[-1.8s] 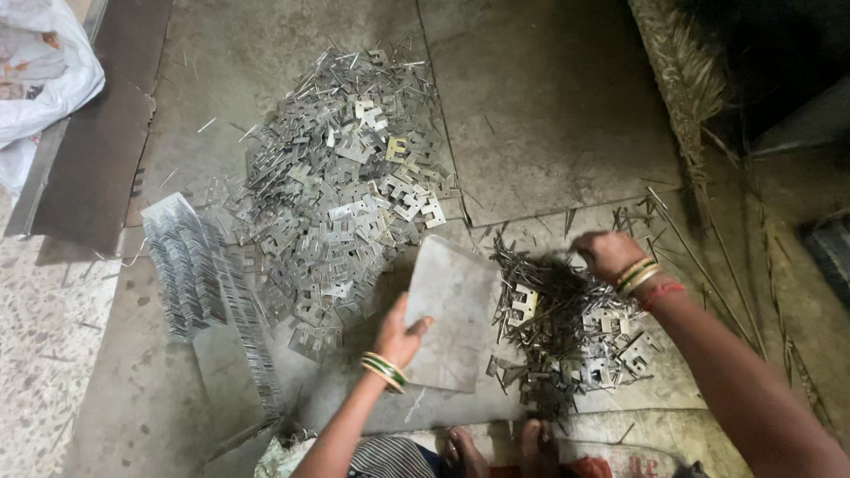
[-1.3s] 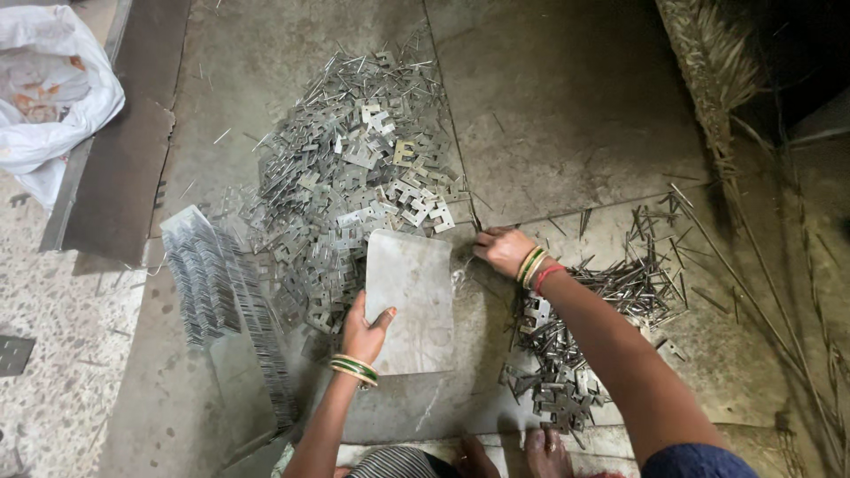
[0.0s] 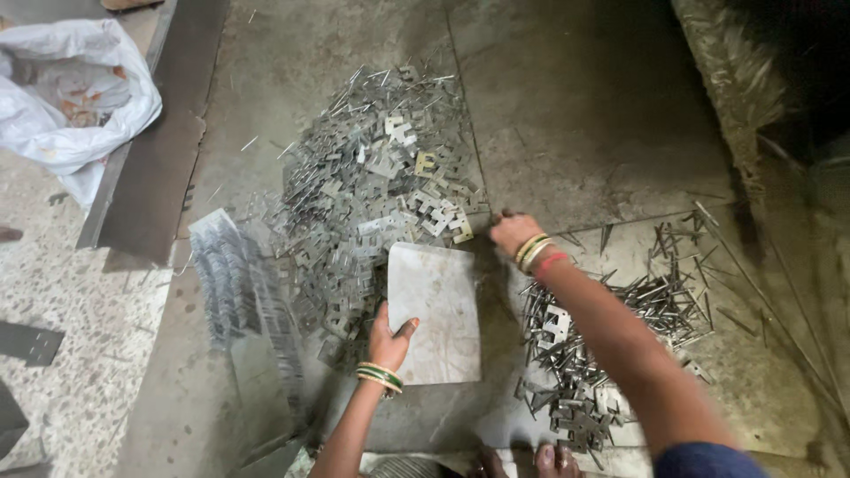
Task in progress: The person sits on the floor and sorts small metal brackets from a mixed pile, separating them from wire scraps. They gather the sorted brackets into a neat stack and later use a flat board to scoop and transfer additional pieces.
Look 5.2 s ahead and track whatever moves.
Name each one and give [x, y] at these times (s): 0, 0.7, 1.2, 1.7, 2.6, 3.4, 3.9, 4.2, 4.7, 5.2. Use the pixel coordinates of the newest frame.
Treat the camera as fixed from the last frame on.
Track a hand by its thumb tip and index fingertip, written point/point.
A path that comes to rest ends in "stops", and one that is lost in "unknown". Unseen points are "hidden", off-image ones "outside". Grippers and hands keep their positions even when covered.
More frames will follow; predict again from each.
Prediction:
flat metal scoop sheet: [434, 313] [442, 324] [509, 324] [512, 320] [495, 289] [530, 189] [536, 163] [442, 116] [154, 32] [319, 123]
small metal scraper piece: [497, 219] [695, 240] [644, 281] [599, 288] hidden hidden hidden hidden hidden hidden
bunch of thin metal scrap strips: [614, 313] [614, 313] [592, 319] [554, 313] [467, 316] [450, 259] [461, 206] [352, 155] [55, 86] hidden
left hand: [419, 315]/[396, 293] [425, 327]/[412, 302] [492, 322]/[476, 301] [490, 309]/[471, 297] [444, 283]/[450, 278] [458, 196]/[468, 188] [265, 350]/[227, 338] [301, 397]/[239, 357] [313, 422]/[258, 378] [285, 393]/[246, 367]
right hand: [508, 240]/[506, 237] [695, 256]/[706, 248] [645, 286]/[646, 275] [598, 297]/[596, 286] [629, 295]/[629, 279] [563, 245]/[573, 235] [553, 216]/[559, 197] [476, 154]/[484, 154] [171, 31]/[177, 33] [372, 149]/[378, 144]

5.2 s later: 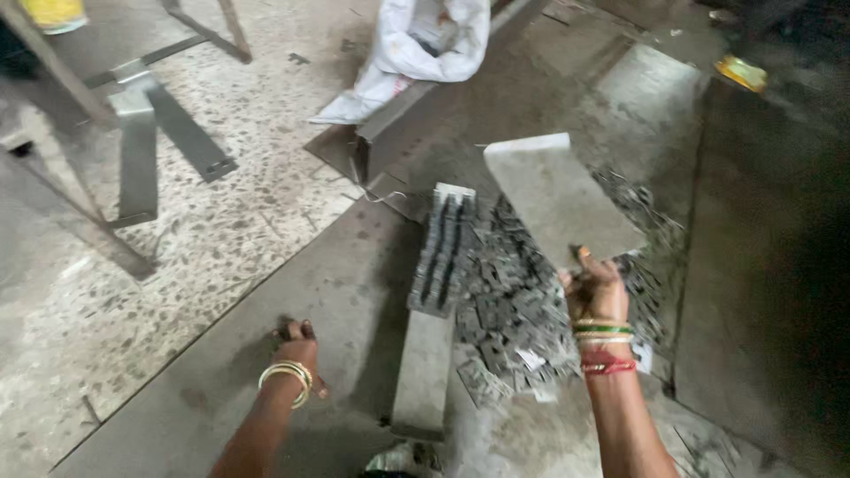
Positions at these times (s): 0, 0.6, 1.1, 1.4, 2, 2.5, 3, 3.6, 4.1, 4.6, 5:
flat metal scoop sheet: [560, 202] [590, 379] [529, 371] [511, 408] [495, 405] [490, 413] [535, 477] outside outside outside outside
left hand: [319, 371]/[305, 321] [536, 415]/[528, 404] [494, 403]/[485, 397] [482, 403]/[480, 400] [466, 393]/[460, 390] [459, 403]/[458, 396] outside/[508, 446] outside/[508, 457] outside/[505, 456] outside/[483, 448] outside/[489, 455]
right hand: [587, 253]/[593, 252] [600, 457]/[608, 458] outside outside outside outside outside outside outside outside outside

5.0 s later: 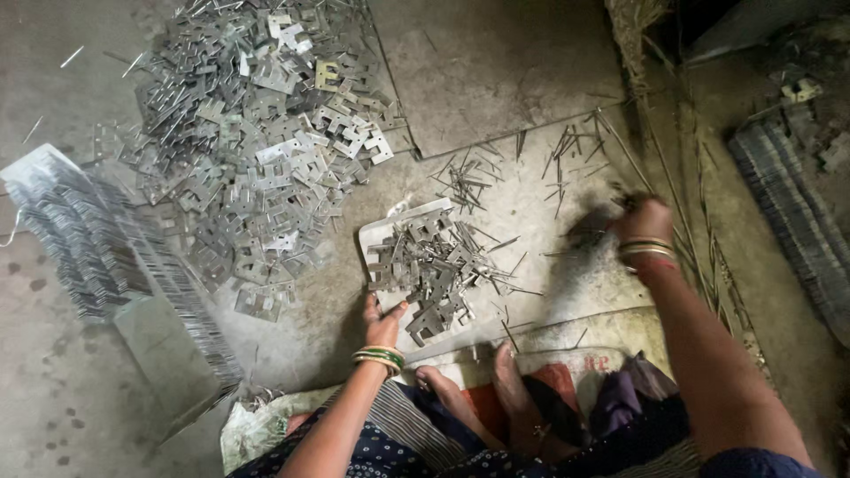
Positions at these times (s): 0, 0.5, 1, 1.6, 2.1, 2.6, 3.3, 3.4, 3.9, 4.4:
flat metal scoop sheet: [425, 276] [415, 284] [415, 287] [415, 295] [415, 291] [419, 291] [419, 291] [414, 292] [418, 290] [421, 272]
small metal scraper piece: [622, 203] [629, 216] [609, 163] [529, 198] [534, 149] [497, 154] [423, 167] [424, 170] [578, 150] [507, 232]
bunch of E-shaped metal plates and strips: [432, 271] [421, 276] [421, 281] [423, 287] [422, 287] [426, 286] [425, 285] [420, 288] [421, 287] [425, 269]
left hand: [407, 297]/[380, 279] [397, 302]/[371, 287] [392, 314]/[372, 298] [392, 322]/[371, 306] [396, 319]/[374, 301] [401, 315]/[375, 298] [402, 316]/[371, 302] [398, 319]/[370, 302] [397, 316]/[372, 300] [408, 294]/[377, 277]
right hand: [613, 206]/[623, 197] [624, 216]/[634, 219] [622, 169]/[619, 164] [552, 195]/[544, 189] [548, 154]/[540, 146] [513, 161]/[509, 157] [439, 173]/[425, 166] [441, 178]/[425, 173] [586, 157]/[580, 149] [517, 240]/[514, 229]

